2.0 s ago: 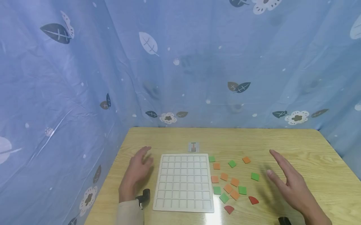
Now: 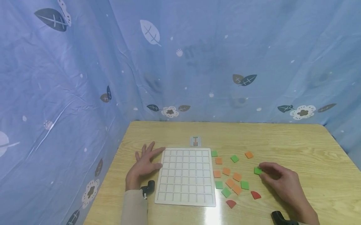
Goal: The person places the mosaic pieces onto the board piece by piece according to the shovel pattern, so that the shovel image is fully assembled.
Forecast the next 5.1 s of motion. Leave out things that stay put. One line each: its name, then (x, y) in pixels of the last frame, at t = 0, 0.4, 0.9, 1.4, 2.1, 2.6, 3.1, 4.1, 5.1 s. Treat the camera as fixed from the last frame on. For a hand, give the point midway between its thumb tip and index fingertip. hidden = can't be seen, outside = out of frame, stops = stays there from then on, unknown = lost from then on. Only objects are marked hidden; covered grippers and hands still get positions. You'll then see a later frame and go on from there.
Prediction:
green square tile: (258, 171) (258, 165) (243, 151) (222, 142) (199, 133) (186, 140) (181, 147) (180, 154) (180, 154)
right hand: (262, 171) (262, 165) (247, 151) (227, 142) (203, 133) (188, 140) (182, 146) (180, 153) (193, 157)

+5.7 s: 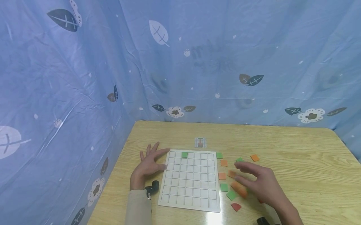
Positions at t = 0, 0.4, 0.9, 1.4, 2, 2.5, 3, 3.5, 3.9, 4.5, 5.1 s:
green square tile: (250, 188) (250, 188) (250, 188) (250, 188) (251, 188) (253, 186) (255, 178) (246, 165) (240, 158) (225, 151) (207, 148)
right hand: (236, 173) (253, 180) (253, 187) (252, 190) (252, 190) (256, 188) (260, 179) (251, 166) (244, 159) (229, 151) (210, 147)

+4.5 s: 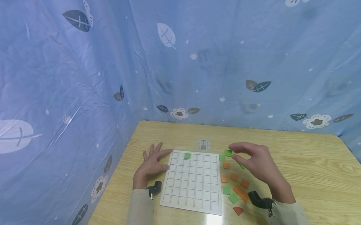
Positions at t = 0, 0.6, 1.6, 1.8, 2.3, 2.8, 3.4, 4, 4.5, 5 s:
green square tile: (228, 153) (210, 149) (195, 156) stops
right hand: (232, 153) (214, 149) (197, 156) (197, 156) (195, 156) (197, 156) (227, 169) (254, 181) (257, 172) (249, 163)

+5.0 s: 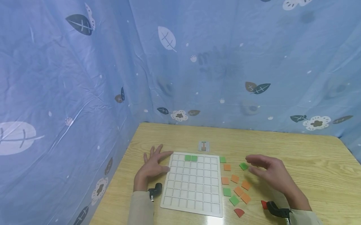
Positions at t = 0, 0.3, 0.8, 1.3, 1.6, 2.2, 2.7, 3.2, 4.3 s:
green square tile: (244, 166) (244, 166) (244, 167) (244, 169) (243, 168) (242, 168) (244, 166) (239, 166) (214, 154)
right hand: (249, 164) (247, 164) (246, 166) (246, 168) (246, 167) (246, 167) (248, 166) (243, 166) (217, 155)

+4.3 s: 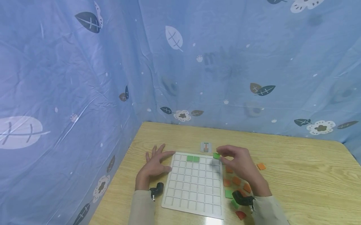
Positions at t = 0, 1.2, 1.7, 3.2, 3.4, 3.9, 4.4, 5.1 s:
green square tile: (217, 156) (203, 160) stops
right hand: (220, 156) (206, 159) (204, 159) (238, 170) (247, 175) (262, 187) (263, 191) (254, 190)

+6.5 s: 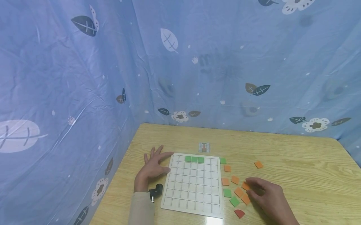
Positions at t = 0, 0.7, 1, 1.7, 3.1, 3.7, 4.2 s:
orange square tile: (246, 186) (249, 184) (246, 179) (225, 170) (203, 163) (197, 164) (194, 166)
right hand: (249, 188) (252, 185) (248, 180) (228, 171) (206, 163) (199, 165) (196, 165)

